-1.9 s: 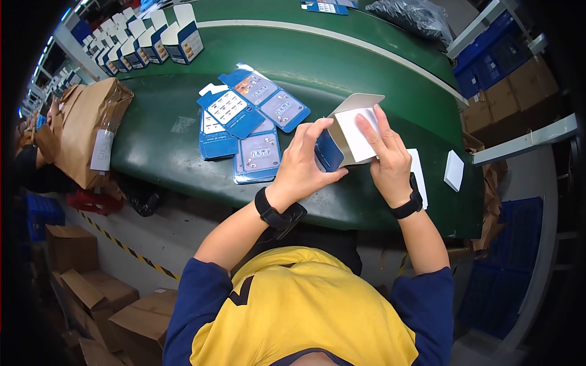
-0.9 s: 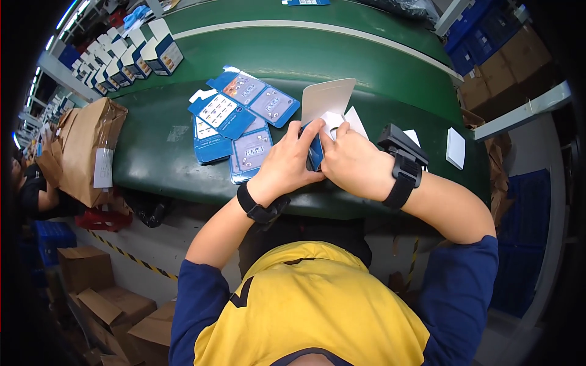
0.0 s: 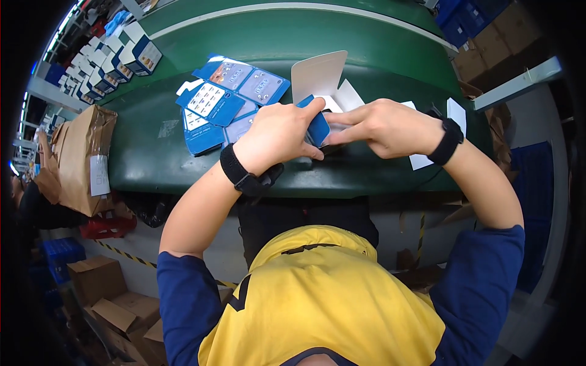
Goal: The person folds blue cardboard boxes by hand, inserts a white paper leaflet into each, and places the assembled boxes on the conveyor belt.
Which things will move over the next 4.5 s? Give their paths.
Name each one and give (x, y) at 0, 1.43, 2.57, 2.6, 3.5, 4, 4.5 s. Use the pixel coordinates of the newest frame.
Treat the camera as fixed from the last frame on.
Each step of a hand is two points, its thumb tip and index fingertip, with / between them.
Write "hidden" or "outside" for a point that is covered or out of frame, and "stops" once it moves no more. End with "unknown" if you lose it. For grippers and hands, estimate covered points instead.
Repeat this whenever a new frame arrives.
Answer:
blue cardboard box: (325, 112) (316, 102) (326, 105) (324, 105) (320, 108) (306, 4) (245, 11)
white paper leaflet: (330, 108) (314, 105) hidden hidden (326, 127) (322, 27) hidden
left hand: (316, 156)/(316, 111) (309, 146)/(278, 79) (316, 149)/(296, 93) (317, 149)/(297, 93) (316, 154)/(296, 97) (257, 131)/(233, 89) (231, 158)/(230, 134)
right hand: (371, 135)/(335, 141) (331, 139)/(312, 137) (333, 126)/(328, 134) (334, 124)/(328, 134) (366, 136)/(371, 85) (333, 52)/(346, 11) (295, 77)/(303, 55)

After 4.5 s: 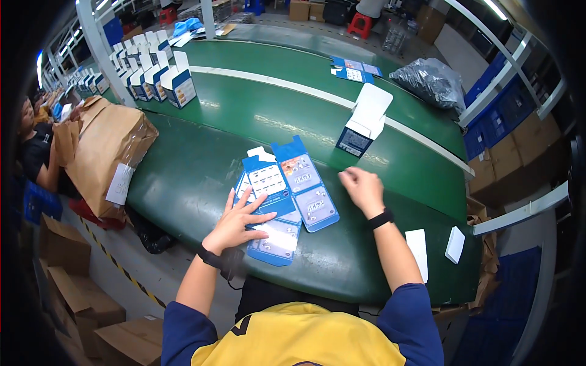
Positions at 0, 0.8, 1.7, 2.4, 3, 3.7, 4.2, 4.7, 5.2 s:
blue cardboard box: (288, 188) (307, 215) (357, 271) (367, 316) (368, 311) (365, 330) (372, 335) (374, 294) (366, 137)
blue cardboard box: hidden hidden (300, 218) (300, 218) (300, 218) (300, 218) (300, 218) (300, 218) (293, 204)
left hand: (266, 236)/(272, 215) (287, 187)/(278, 167) (334, 274)/(332, 214) (338, 295)/(350, 262) (346, 307)/(357, 292) (345, 319)/(368, 293) (360, 308)/(352, 272) (345, 285)/(362, 313) (310, 253)/(304, 217)
right hand: (341, 181)/(353, 162) (330, 226)/(335, 210) (350, 301)/(364, 241) (360, 346)/(382, 270) (372, 290)/(391, 254) (347, 294)/(360, 264) (423, 325)/(403, 244) (406, 266)/(376, 240) (362, 155)/(382, 129)

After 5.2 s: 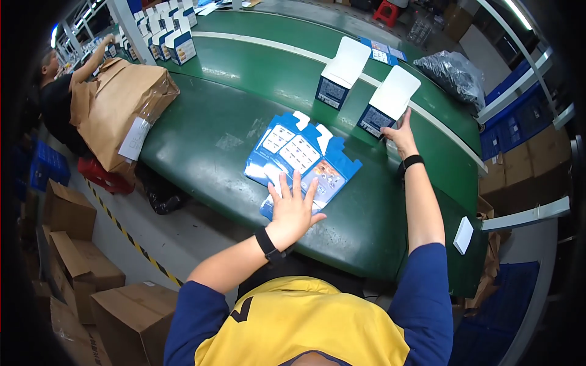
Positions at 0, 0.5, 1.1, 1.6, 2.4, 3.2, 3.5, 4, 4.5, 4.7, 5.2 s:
blue cardboard box: (385, 108) (336, 89) stops
blue cardboard box: (309, 167) (312, 169) (353, 259) (405, 278) (408, 279) (416, 291) (448, 293) (436, 300) (409, 211) (395, 111) (364, 105)
blue cardboard box: hidden hidden (298, 144) (298, 144) (298, 144) (298, 144) (298, 144) (298, 144) (298, 144) (300, 153) (297, 179)
left hand: (322, 220)/(319, 182) (317, 222)/(311, 177) (333, 227)/(323, 178) (351, 253)/(376, 209) (357, 271)/(381, 260) (363, 281)/(397, 253) (381, 274)/(390, 222) (369, 276)/(393, 247) (344, 199)/(372, 186) (300, 194)/(308, 161) (283, 226)/(298, 198)
right hand: (380, 127)/(401, 105) (343, 170)/(345, 168) (330, 287)/(371, 229) (381, 320)/(417, 215) (389, 258)/(408, 234) (370, 261)/(380, 236) (441, 291)/(437, 217) (440, 280)/(427, 231) (405, 216)/(391, 182) (387, 130)/(399, 109) (339, 159)/(350, 147)

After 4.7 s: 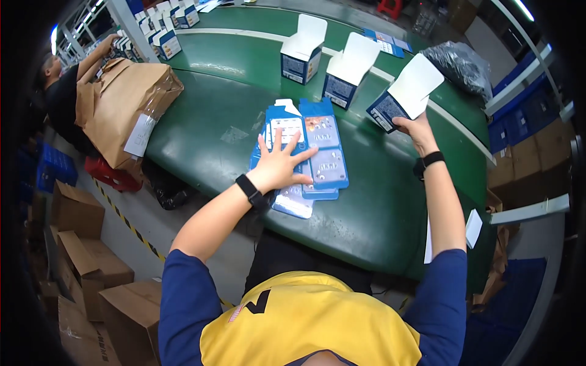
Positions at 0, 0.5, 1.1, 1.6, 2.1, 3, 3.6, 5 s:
blue cardboard box: (399, 101) (367, 95) stops
blue cardboard box: (307, 145) (303, 171) (306, 170) (353, 219) (391, 257) (395, 261) (390, 264) (379, 95)
left hand: (306, 185)/(314, 152) (288, 217)/(304, 189) (290, 199)/(297, 169) (335, 217)/(334, 170) (369, 266)/(386, 209) (373, 273)/(392, 254) (374, 281)/(403, 248) (298, 181)/(302, 143)
right hand: (393, 121)/(405, 100) (346, 150)/(356, 138) (323, 175)/(324, 169) (347, 250)/(357, 226) (382, 303)/(425, 207) (403, 254)/(428, 232) (380, 257)/(396, 226) (375, 119)/(407, 88)

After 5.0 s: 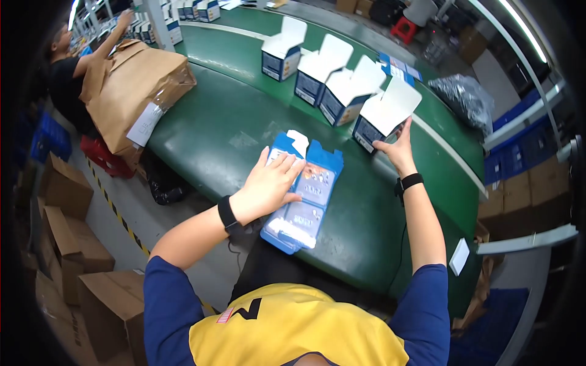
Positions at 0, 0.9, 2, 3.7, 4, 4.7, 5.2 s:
blue cardboard box: (382, 121) (383, 103) (358, 80) stops
blue cardboard box: (300, 188) (299, 192) (327, 222) (388, 289) (388, 291) (414, 304) (414, 304)
left hand: (295, 196)/(304, 160) (310, 133)/(314, 114) (319, 205)/(319, 173) (368, 297)/(401, 285) (371, 303)/(408, 283) (384, 303)/(409, 261) (373, 316)/(411, 246)
right hand: (375, 143)/(410, 117) (383, 127)/(408, 101) (339, 262)/(342, 241) (381, 288)/(406, 255) (377, 285)/(397, 256) (452, 307)/(444, 242) (433, 334)/(457, 258)

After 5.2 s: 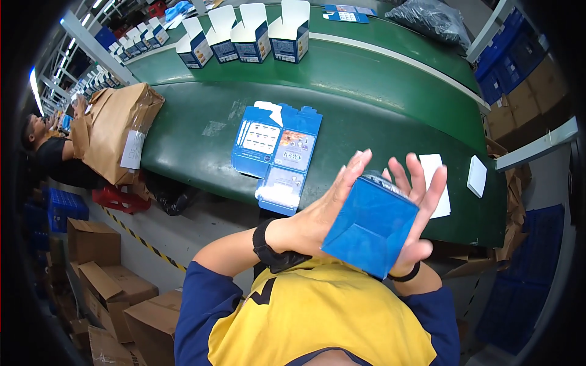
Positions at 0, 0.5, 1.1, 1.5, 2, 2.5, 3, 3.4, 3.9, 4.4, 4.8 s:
blue cardboard box: (371, 224) (309, 151) (337, 43) (327, 44) stops
blue cardboard box: (277, 150) (277, 150) (284, 151) (284, 151) (284, 152) (392, 186) (391, 206) (383, 213) (373, 218) (378, 221) (394, 226)
left hand: (360, 257)/(356, 157) (351, 212)/(358, 240) (281, 173)/(263, 133) (278, 167)/(252, 125) (260, 128)/(261, 117) (374, 253)/(379, 170) (357, 225)/(387, 211) (362, 230)/(381, 215) (367, 236)/(391, 206) (372, 242)/(394, 194) (385, 234)/(379, 173)
right hand: (426, 267)/(437, 161) (421, 156)/(373, 143) (339, 64)/(367, 30) (333, 119)/(348, 106) (322, 204)/(320, 176) (389, 218)/(429, 137) (387, 225)/(416, 156) (396, 224)/(410, 175) (371, 226)/(381, 175) (378, 225)/(381, 175) (457, 242)/(424, 156)

